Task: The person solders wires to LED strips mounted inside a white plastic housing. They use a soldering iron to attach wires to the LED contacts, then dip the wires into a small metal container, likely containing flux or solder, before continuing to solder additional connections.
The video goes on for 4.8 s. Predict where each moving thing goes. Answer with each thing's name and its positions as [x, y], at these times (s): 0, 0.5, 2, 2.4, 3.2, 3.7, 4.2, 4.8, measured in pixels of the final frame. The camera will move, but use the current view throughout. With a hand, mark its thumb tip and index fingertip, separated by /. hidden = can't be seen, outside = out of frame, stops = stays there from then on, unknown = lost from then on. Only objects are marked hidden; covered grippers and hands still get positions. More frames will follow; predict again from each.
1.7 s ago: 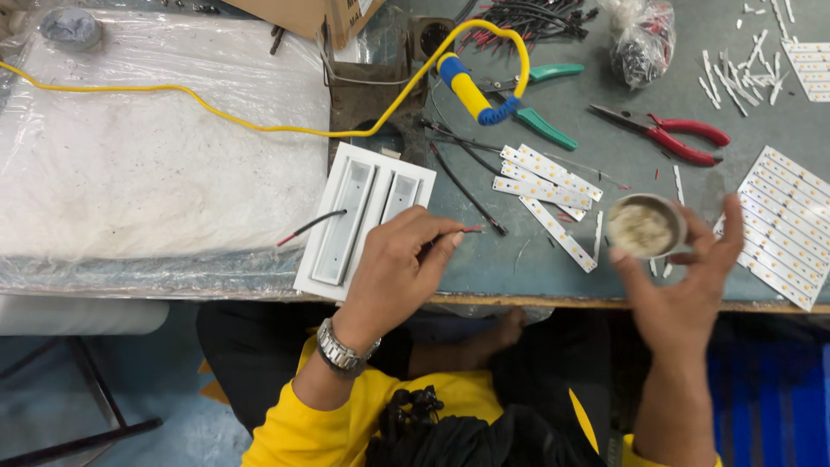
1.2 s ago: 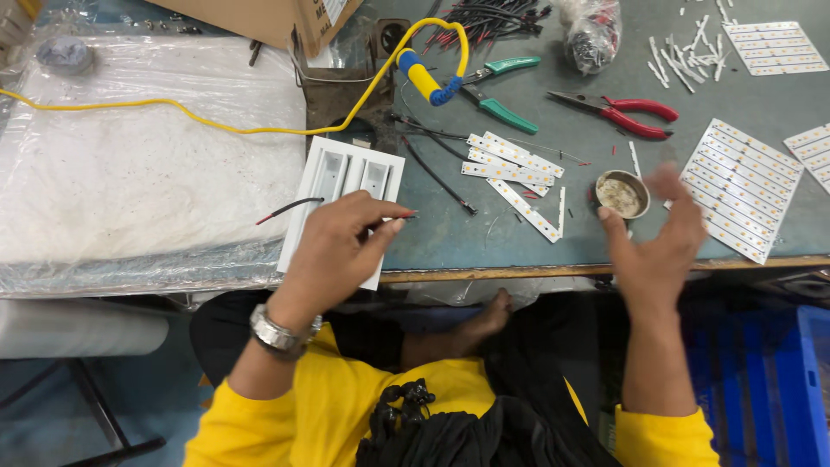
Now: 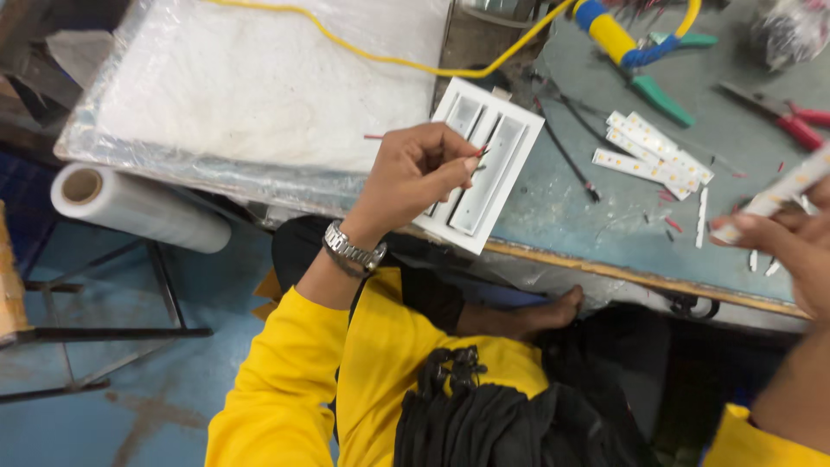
white LED strip: [776, 195] [594, 191] [503, 197] [492, 202] [484, 210] [484, 214] [488, 211] [492, 207]
yellow and blue soldering iron: [603, 29] [603, 29] [603, 29] [603, 29] [603, 29] [603, 29] [603, 29] outside
short black cable with red lead: [477, 161] [481, 178] [476, 176] [468, 179] stops
left hand: [471, 164]/[474, 160] [484, 197]/[482, 192] [470, 208]/[469, 198] [463, 215]/[458, 207] [458, 224]/[458, 215] [464, 224]/[454, 222] [464, 226]/[459, 219] [468, 231]/[456, 226]
right hand: [714, 230]/[806, 138] [586, 200]/[639, 129] [521, 190]/[531, 183] [515, 195]/[527, 186] [513, 206]/[521, 194] [512, 212]/[522, 203] [570, 171]/[589, 148] [638, 1]/outside

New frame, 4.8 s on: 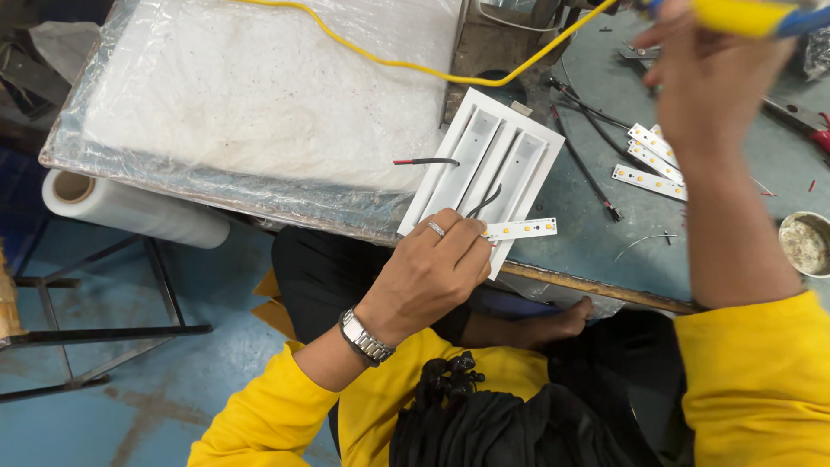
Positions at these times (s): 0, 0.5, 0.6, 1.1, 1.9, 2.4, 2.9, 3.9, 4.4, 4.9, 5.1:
yellow and blue soldering iron: [720, 13] [827, 71] outside [721, 281] [682, 295] [677, 291] [708, 275] [752, 179] [739, 172] outside outside
right hand: [679, 13]/outside [814, 55]/[801, 70] [812, 121]/[797, 133] [755, 282]/[736, 278] [684, 301]/[678, 279] [671, 295]/[665, 276] [739, 280]/[712, 261] [723, 164]/[705, 170] [710, 160]/[693, 162] outside outside/[811, 260]

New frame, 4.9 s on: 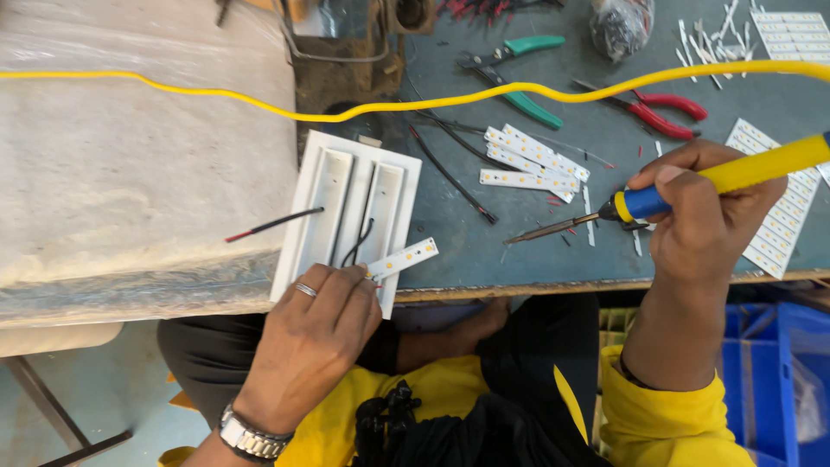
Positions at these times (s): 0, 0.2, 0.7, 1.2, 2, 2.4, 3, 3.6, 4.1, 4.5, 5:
yellow and blue soldering iron: [674, 192] [679, 232] [659, 235] [645, 219] [552, 253] [559, 250] [549, 263] [550, 286] [539, 291] [537, 298] [552, 278]
right hand: [678, 177]/[667, 181] [671, 217]/[650, 223] [652, 222]/[636, 229] [652, 218]/[637, 217] [553, 247]/[549, 246] [566, 242]/[560, 238] [545, 257]/[530, 243] [535, 278]/[526, 260] [521, 279]/[512, 263] [514, 284]/[509, 270] [542, 270]/[532, 256]

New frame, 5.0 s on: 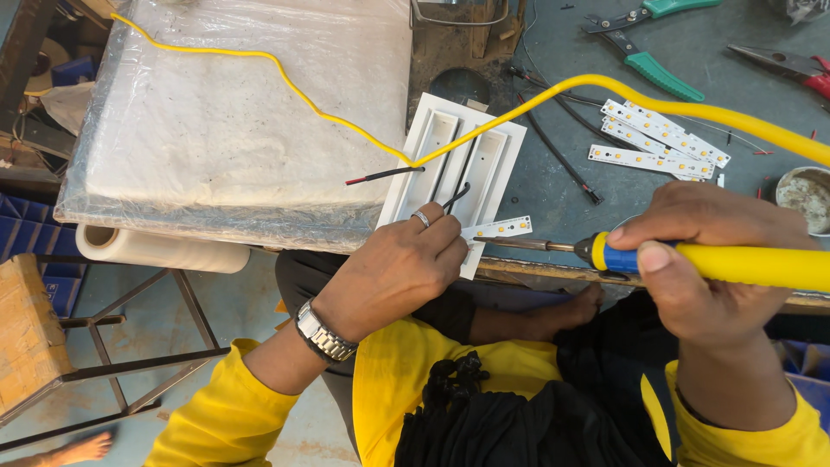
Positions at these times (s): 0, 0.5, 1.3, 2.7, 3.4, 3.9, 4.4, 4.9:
white LED strip: [488, 230] [487, 230] [482, 179] [470, 177] [496, 234] [473, 231] [462, 240] [460, 247]
yellow and blue soldering iron: [655, 257] [672, 242] [748, 102] [594, 211] [604, 244] [551, 237] [542, 239] [549, 246]
short black cable with red lead: [456, 196] [456, 196] [458, 193] hidden [454, 195] [454, 192] [444, 199] [441, 202]
left hand: [445, 264]/[442, 258] [447, 265]/[444, 258] [447, 211]/[443, 214] [454, 171]/[468, 163] [473, 235]/[458, 235] [448, 228]/[441, 228] [443, 246]/[442, 236] [439, 254]/[438, 244]
right hand: [644, 244]/[635, 232] [683, 226]/[666, 215] [770, 172]/[697, 126] [521, 219]/[588, 186] [525, 253]/[587, 227] [498, 242]/[529, 223] [491, 244]/[519, 219] [489, 249]/[527, 227]

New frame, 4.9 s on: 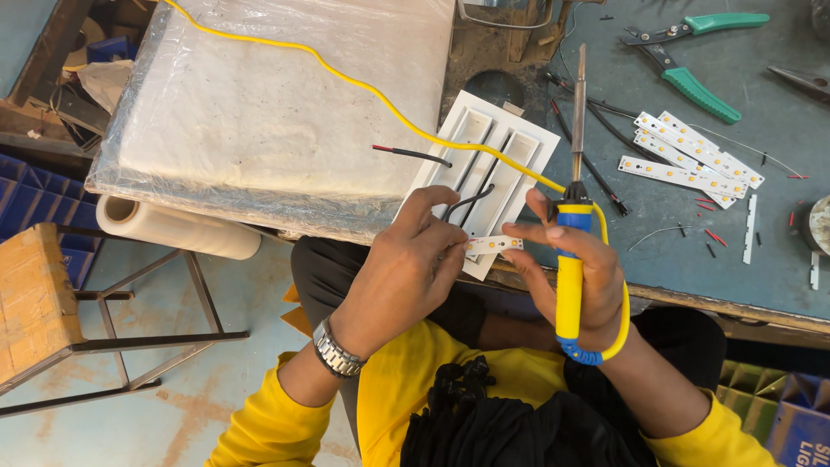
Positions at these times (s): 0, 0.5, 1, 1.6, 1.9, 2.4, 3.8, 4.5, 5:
white LED strip: [482, 246] [481, 242] [483, 242] [485, 241] [486, 242] [482, 242] [501, 237] stops
yellow and blue soldering iron: [572, 253] [571, 251] [568, 254] [571, 252] [569, 254] [569, 255] [721, 293] [679, 287] [688, 290]
short black cable with red lead: [467, 201] [470, 201] [472, 201] [476, 197] [478, 197] [479, 194] [488, 190] stops
left hand: [461, 252]/[461, 242] [460, 248]/[458, 240] [461, 247]/[461, 239] [465, 243]/[457, 239] [465, 241]/[453, 241] [460, 239]/[450, 240] [469, 233]/[453, 236] stops
right hand: [510, 252]/[553, 232] [510, 249]/[551, 227] [508, 250]/[548, 233] [509, 252]/[549, 234] [507, 253]/[546, 236] [507, 252]/[547, 234] [730, 277]/[711, 261] [649, 266]/[652, 255] [656, 275]/[667, 260]

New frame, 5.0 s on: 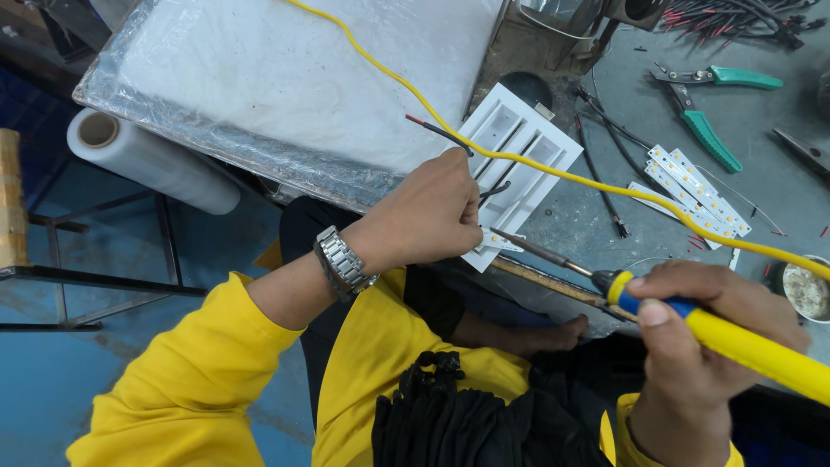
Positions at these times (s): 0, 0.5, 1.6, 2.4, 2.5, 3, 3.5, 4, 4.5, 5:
white LED strip: [499, 240] [498, 239] [496, 241] [499, 257] [499, 263] [479, 250] [472, 248] [460, 245] stops
yellow and blue soldering iron: [674, 315] [660, 315] [761, 243] [709, 80] [702, 84] stops
white plastic housing: [503, 173] [503, 173] [503, 173] [503, 173] [503, 173] [503, 173] [503, 173] [503, 173] [488, 180] [462, 212]
short black cable with red lead: [495, 191] [495, 190] [492, 192] [486, 195] [481, 197] [466, 210] stops
short black cable with red lead: [441, 132] [441, 132] [441, 132] [441, 132] [441, 132] [447, 128] [497, 121] [499, 127] [501, 114] [524, 152]
left hand: [468, 228]/[450, 229] [472, 231]/[452, 230] [470, 231]/[448, 230] [474, 248]/[464, 238] [476, 251]/[469, 234] [453, 140]/[456, 119] [488, 135]/[502, 121] [492, 137]/[505, 126] [494, 123]/[502, 116] [509, 160]/[516, 152]
right hand: [641, 299]/[652, 288] [625, 297]/[631, 285] [759, 253]/[747, 230] [680, 77]/[712, 40] [663, 100]/[682, 79] [547, 243]/[551, 213] [524, 282]/[527, 263] [513, 275]/[507, 228] [578, 208]/[518, 190] [480, 260]/[474, 244]

